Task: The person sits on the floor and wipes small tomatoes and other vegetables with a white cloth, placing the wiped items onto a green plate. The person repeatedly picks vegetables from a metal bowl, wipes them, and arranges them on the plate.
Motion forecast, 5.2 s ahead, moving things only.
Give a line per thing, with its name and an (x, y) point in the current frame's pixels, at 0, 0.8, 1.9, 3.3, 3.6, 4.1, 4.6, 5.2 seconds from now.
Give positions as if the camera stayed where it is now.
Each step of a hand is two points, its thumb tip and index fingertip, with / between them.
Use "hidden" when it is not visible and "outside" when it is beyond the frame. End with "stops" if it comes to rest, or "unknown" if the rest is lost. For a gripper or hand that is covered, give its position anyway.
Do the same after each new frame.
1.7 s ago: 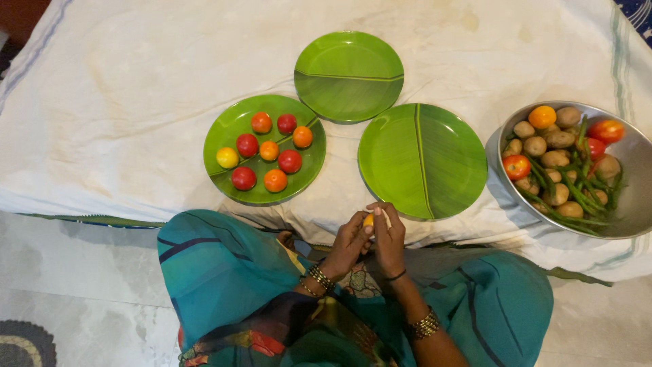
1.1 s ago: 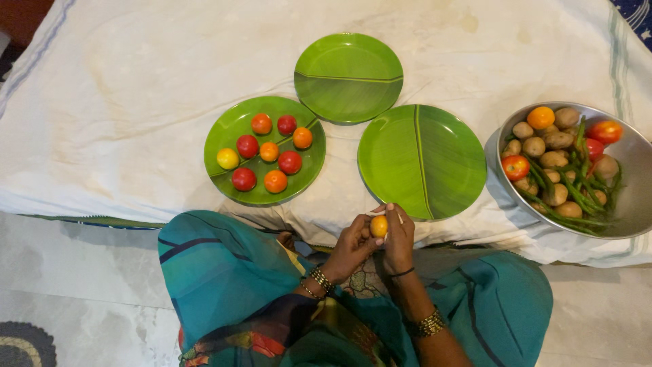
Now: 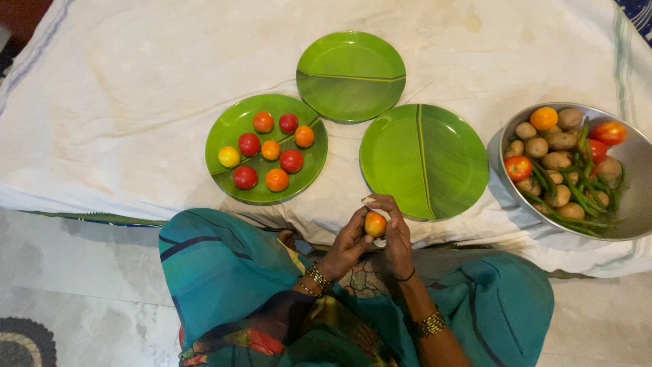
left hand: (373, 236)/(373, 206) (378, 233)/(375, 220) (376, 234)/(371, 204) (380, 238)/(374, 212) (367, 231)/(369, 203) (381, 237)/(379, 205) (369, 238)/(371, 205) (368, 231)/(368, 206)
right hand: (395, 217)/(369, 207) (384, 211)/(370, 208) (379, 210)/(371, 206) (394, 206)/(382, 215) (363, 217)/(378, 205) (391, 209)/(382, 217) (367, 214)/(376, 206) (361, 219)/(373, 210)

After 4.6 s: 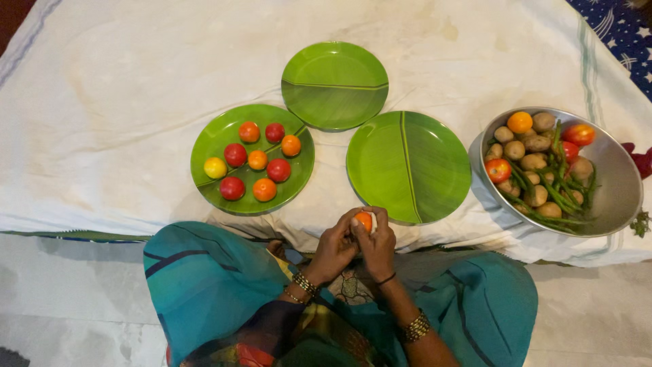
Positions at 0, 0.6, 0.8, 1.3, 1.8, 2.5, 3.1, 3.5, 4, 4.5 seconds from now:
small orange-red tomato: (363, 221) (357, 223) (361, 225) (358, 221) (357, 220) (242, 141) (223, 124) (220, 125) (220, 131) (209, 137)
left hand: (359, 241)/(360, 208) (357, 234)/(357, 209) (367, 242)/(363, 213) (355, 240)/(357, 211) (358, 236)/(359, 213) (272, 147)/(258, 118) (241, 127)/(229, 117) (238, 130)/(225, 114) (229, 131)/(225, 118) (218, 132)/(197, 113)
right hand: (357, 218)/(365, 209) (350, 223)/(362, 213) (374, 215)/(370, 216) (360, 217)/(364, 212) (360, 217)/(362, 215) (369, 214)/(366, 216) (369, 214)/(366, 216) (366, 212)/(364, 214) stops

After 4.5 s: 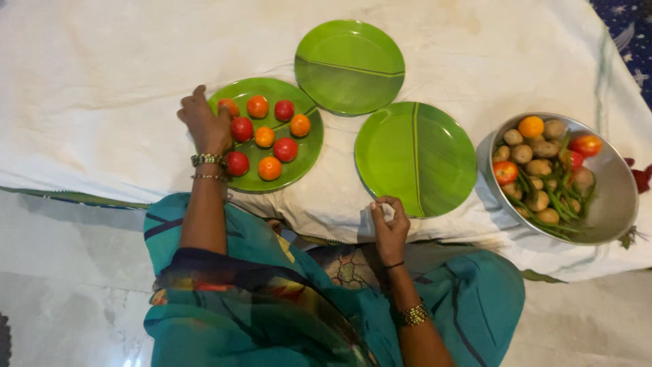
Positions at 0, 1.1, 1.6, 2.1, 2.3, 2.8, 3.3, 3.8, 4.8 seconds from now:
small yellow-orange tomato: (531, 126) (531, 126) (531, 126) (526, 129) (551, 146) (374, 219) (373, 212) (373, 215) (368, 218)
small white wiping cloth: (386, 211) (573, 187) (611, 153) (536, 125) (588, 150) (396, 213) (387, 215) stops
left hand: (223, 109)/(202, 85) (345, 210)/(346, 195) (348, 212)/(349, 197) (352, 213)/(353, 197) (357, 211)/(357, 195) (381, 234)/(383, 204) (366, 231)/(374, 202) (370, 231)/(378, 202) (370, 235)/(379, 204)
right hand: (374, 204)/(378, 200) (569, 186)/(572, 176) (606, 153)/(605, 145) (517, 131)/(538, 121) (569, 141)/(578, 134) (400, 203)/(387, 210) (372, 209)/(380, 204) (375, 212)/(375, 209) (381, 208)/(377, 204)

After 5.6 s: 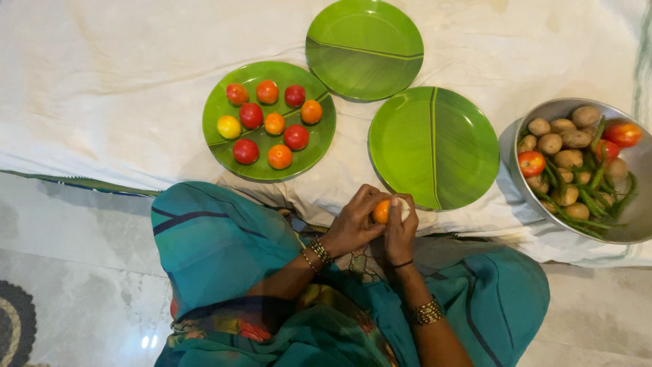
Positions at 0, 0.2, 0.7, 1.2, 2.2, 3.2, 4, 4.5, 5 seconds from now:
small yellow-orange tomato: (382, 211) (382, 212) (384, 212) (382, 212) (386, 208) (380, 208) (374, 207) (369, 206) (367, 205)
small white wiping cloth: (403, 209) (405, 208) (408, 208) (406, 207) (409, 205) (403, 206) (385, 211) (380, 210) (377, 211)
left hand: (384, 224)/(392, 193) (385, 224)/(392, 194) (387, 227)/(393, 194) (388, 228)/(392, 195) (385, 230)/(392, 191) (383, 225)/(388, 192) (374, 221)/(382, 192) (370, 221)/(376, 195) (371, 215)/(373, 195)
right hand: (394, 198)/(388, 199) (395, 197)/(389, 198) (401, 197)/(392, 199) (402, 196)/(390, 200) (402, 196)/(389, 199) (398, 198)/(387, 201) (379, 202)/(379, 186) (376, 205)/(371, 188) (373, 205)/(369, 187)

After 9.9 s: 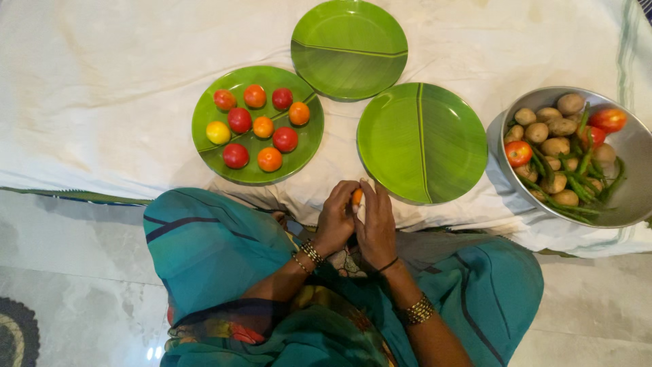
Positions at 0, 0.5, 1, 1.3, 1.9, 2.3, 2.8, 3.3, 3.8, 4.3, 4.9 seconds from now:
small yellow-orange tomato: (358, 196) (361, 197) (363, 198) (371, 212) (370, 211) (363, 207) (368, 201) (363, 200) (361, 203) (359, 199) (355, 200)
small white wiping cloth: (361, 208) (364, 208) (368, 207) (391, 203) (390, 201) (376, 202) (378, 201) (373, 202) (372, 204) (366, 203) (366, 204)
left hand: (358, 208)/(362, 185) (360, 206)/(364, 185) (362, 209)/(367, 189) (375, 228)/(378, 197) (377, 230)/(376, 194) (366, 219)/(371, 194) (363, 216)/(374, 189) (364, 215)/(367, 190) (367, 213)/(367, 192) (362, 212)/(364, 189) (361, 212)/(359, 186)
right hand: (358, 204)/(366, 181) (359, 204)/(369, 182) (361, 202)/(370, 183) (386, 194)/(372, 188) (388, 192)/(368, 189) (373, 198)/(371, 186) (374, 200)/(375, 184) (368, 201)/(371, 185) (369, 202)/(370, 187) stops

